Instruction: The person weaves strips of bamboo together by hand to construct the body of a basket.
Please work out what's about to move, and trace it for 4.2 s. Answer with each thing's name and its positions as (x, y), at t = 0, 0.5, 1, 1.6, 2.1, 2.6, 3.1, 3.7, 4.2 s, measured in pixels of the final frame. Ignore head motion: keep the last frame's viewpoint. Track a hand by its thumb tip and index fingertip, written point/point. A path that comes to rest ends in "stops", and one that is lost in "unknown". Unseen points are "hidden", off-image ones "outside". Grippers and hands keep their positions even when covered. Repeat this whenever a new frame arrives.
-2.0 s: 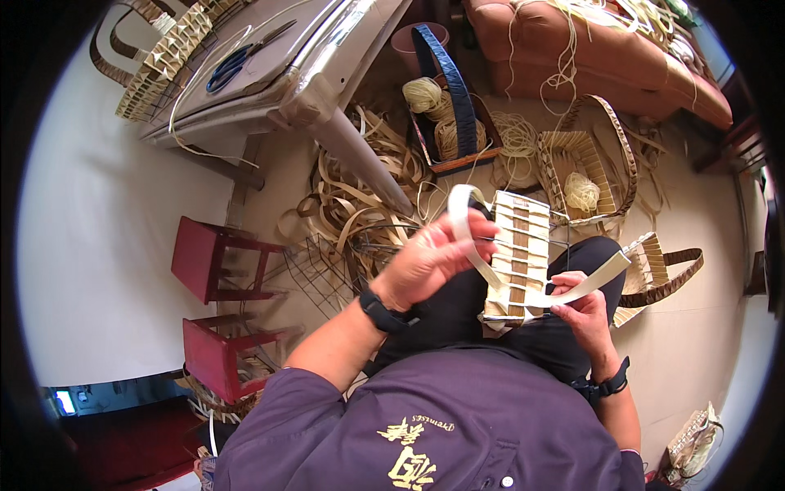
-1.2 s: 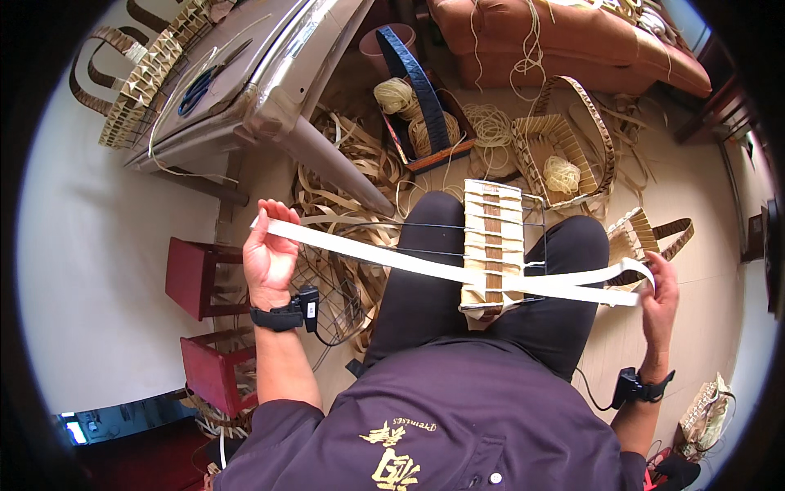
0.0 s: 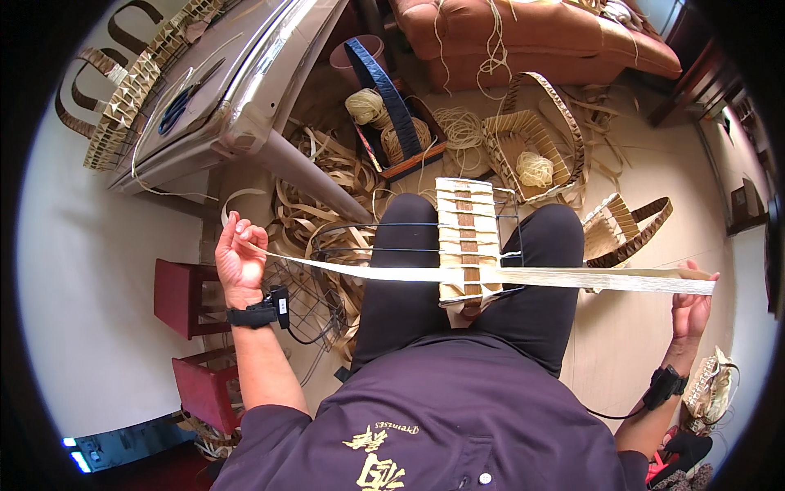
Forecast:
long flat cream weaving strip: (515, 276) (553, 281) (643, 294) (660, 250) (661, 262) (691, 293) (697, 309) (663, 255) (652, 279)
left hand: (239, 231)/(244, 228) (270, 224)/(268, 213) (599, 300)/(620, 258) (627, 272)/(623, 291) (629, 280)/(611, 303) (625, 297)/(604, 319) (624, 307)/(601, 328) (684, 243)/(689, 184) (598, 308)/(601, 301)
right hand: (724, 276)/(701, 266) (739, 288)/(741, 274) unknown

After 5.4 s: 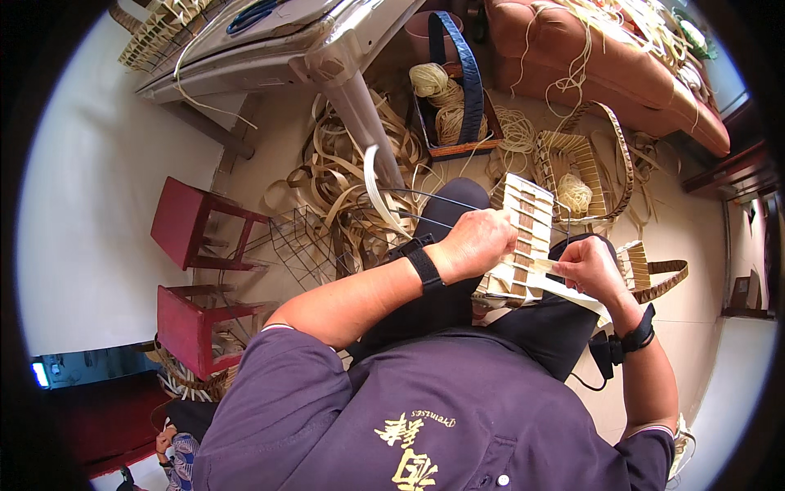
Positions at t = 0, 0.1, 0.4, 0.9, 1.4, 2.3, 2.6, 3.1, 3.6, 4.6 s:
long flat cream weaving strip: (558, 286) (556, 286) (534, 272) (530, 265) (519, 262) (550, 265) (559, 266) (574, 271) (608, 283) (610, 279)
left hand: (518, 259)/(515, 258) (518, 261)/(515, 260) (516, 264)/(513, 259) (514, 265)/(512, 259) (518, 272)/(492, 264) (478, 249)/(469, 246) (447, 250)/(442, 251) (519, 257)/(522, 240) (592, 288)/(586, 281) (613, 273)/(605, 266)
right hand: (563, 267)/(569, 278) (562, 268)/(570, 278) (546, 269)/(551, 278) (544, 269)/(549, 270) (541, 264)/(547, 257) (598, 283)/(590, 276) (611, 293)/(609, 286) (627, 293)/(620, 281) (645, 293)/(641, 278) (650, 319)/(625, 330)

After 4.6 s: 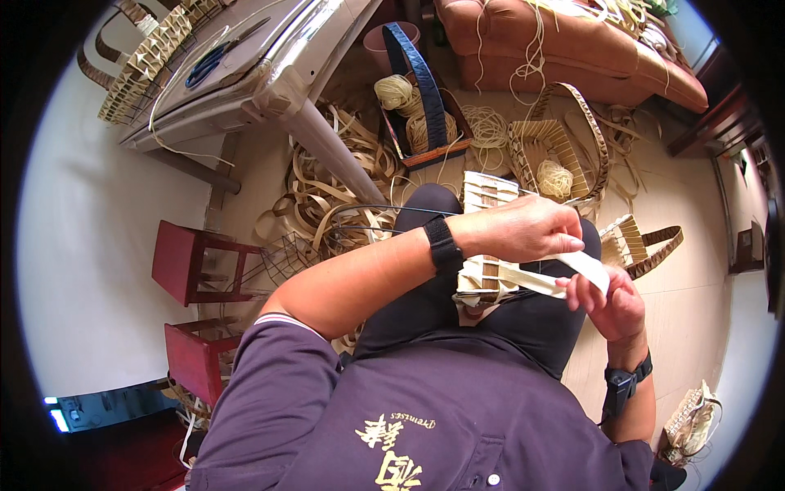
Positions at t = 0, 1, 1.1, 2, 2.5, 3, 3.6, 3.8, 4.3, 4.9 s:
long flat cream weaving strip: (584, 264) (531, 263) (532, 264) (587, 258) (587, 240) (578, 250) (525, 255) (517, 254) (516, 259) (497, 256)
left hand: (586, 257)/(578, 251) (434, 252)/(427, 258) (431, 251)/(425, 258) (564, 272)/(560, 266) (563, 249)/(566, 249) (563, 254)/(564, 247) (426, 233)/(410, 246) (441, 256)/(422, 267) (400, 248)/(395, 256) (357, 226)/(359, 233)
right hand: (632, 298)/(609, 313) (597, 307)/(599, 302) (598, 307)/(600, 299) (596, 281)/(622, 252) (610, 287)/(604, 263) (617, 273)/(615, 271) (616, 294)/(615, 265) (593, 286)/(590, 272) (623, 257)/(617, 252) (655, 282)/(657, 269)

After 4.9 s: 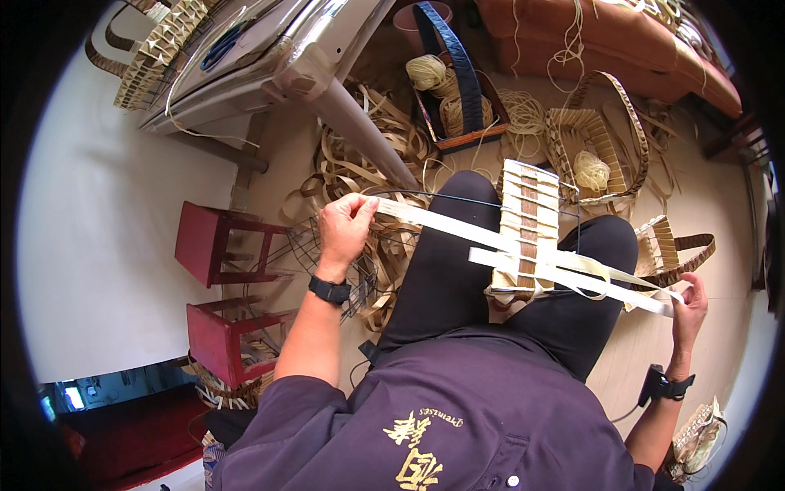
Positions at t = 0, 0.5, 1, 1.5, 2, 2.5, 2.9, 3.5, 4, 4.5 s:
long flat cream weaving strip: (534, 252) (520, 247) (455, 228) (439, 226) (432, 233) (429, 234) (418, 229) (395, 222) (454, 238) (454, 236)
left hand: (389, 211)/(390, 218) (350, 203)/(356, 208) (285, 196)/(293, 197) (396, 214)/(398, 207) (382, 234)/(397, 233) (357, 235)/(365, 228) (308, 220)/(318, 211) (283, 126)/(315, 115) (505, 232)/(488, 235) (501, 232)/(484, 231)
right hand: (687, 294)/(691, 281) (723, 307)/(728, 294) (584, 293)/(576, 284) (578, 257)/(571, 268) (571, 261)/(569, 268) (566, 266)/(569, 269) (566, 270)/(568, 271) (563, 277)/(566, 271) (559, 275)/(561, 269) (556, 278)/(560, 271)

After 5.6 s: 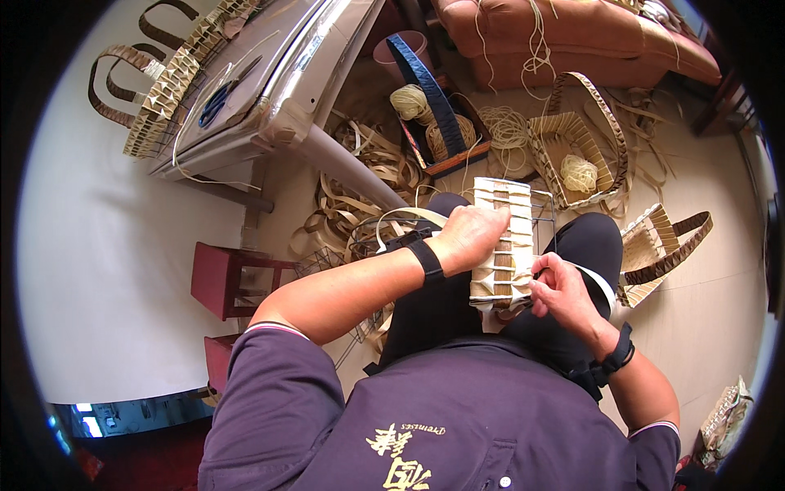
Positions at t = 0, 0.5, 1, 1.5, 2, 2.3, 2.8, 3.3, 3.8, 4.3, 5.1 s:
long flat cream weaving strip: (417, 215) (416, 212) (462, 256) (429, 239) (439, 220) (437, 219) (437, 226) (467, 234) (554, 249) (559, 252) (567, 249)
left hand: (506, 243)/(509, 234) (501, 241)/(513, 233) (500, 224)/(503, 210) (393, 235)/(397, 267) (417, 229)/(432, 239) (419, 254)/(420, 247) (414, 226)/(417, 221) (439, 236)/(438, 218) (470, 252)/(464, 232) (474, 262)/(470, 248) (492, 270)/(499, 251)
right hand: (540, 287)/(543, 282) (535, 251)/(541, 250) (540, 247)/(546, 252) (542, 249)/(549, 252) (537, 250)/(545, 252) (537, 249)/(545, 251) (540, 249)/(548, 250) (566, 248)/(577, 250) (651, 260)/(656, 263) (678, 275)/(682, 279) (689, 267)/(693, 258)

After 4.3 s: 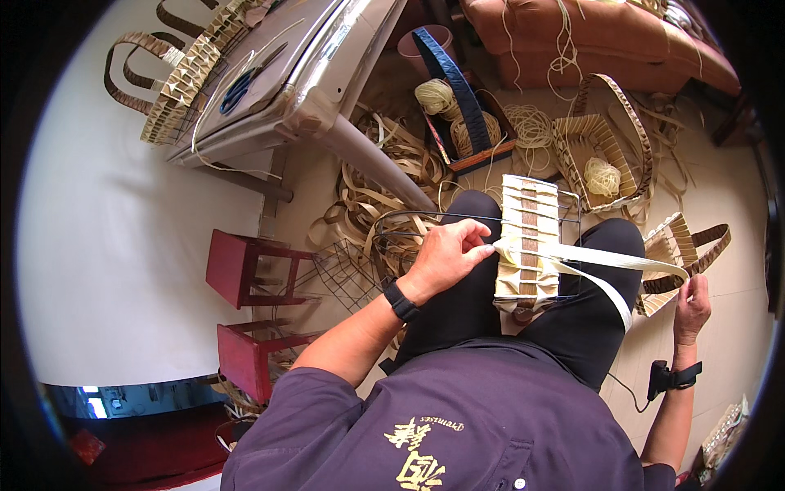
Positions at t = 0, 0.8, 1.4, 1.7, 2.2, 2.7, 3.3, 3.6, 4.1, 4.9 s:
long flat cream weaving strip: (583, 255) (590, 252) (570, 252) (564, 251) (565, 250) (549, 248) (474, 251) (458, 244) (456, 239) (546, 248)
left hand: (499, 260)/(494, 246) (516, 270)/(523, 251) (516, 270)/(521, 250) (514, 264)/(507, 241) (496, 250)/(463, 262) (474, 256)/(476, 270) (457, 256)/(442, 240) (397, 235)/(385, 209) (392, 238)/(400, 205) (519, 267)/(521, 263)
right hand: (696, 286)/(699, 290) (707, 278)/(711, 269) (590, 272)/(594, 273) (573, 268)/(574, 269) (587, 272)/(589, 275) (576, 261)/(582, 260) (588, 262)/(587, 243) (582, 269)/(587, 254) (598, 262)/(588, 249) (605, 262)/(595, 247)

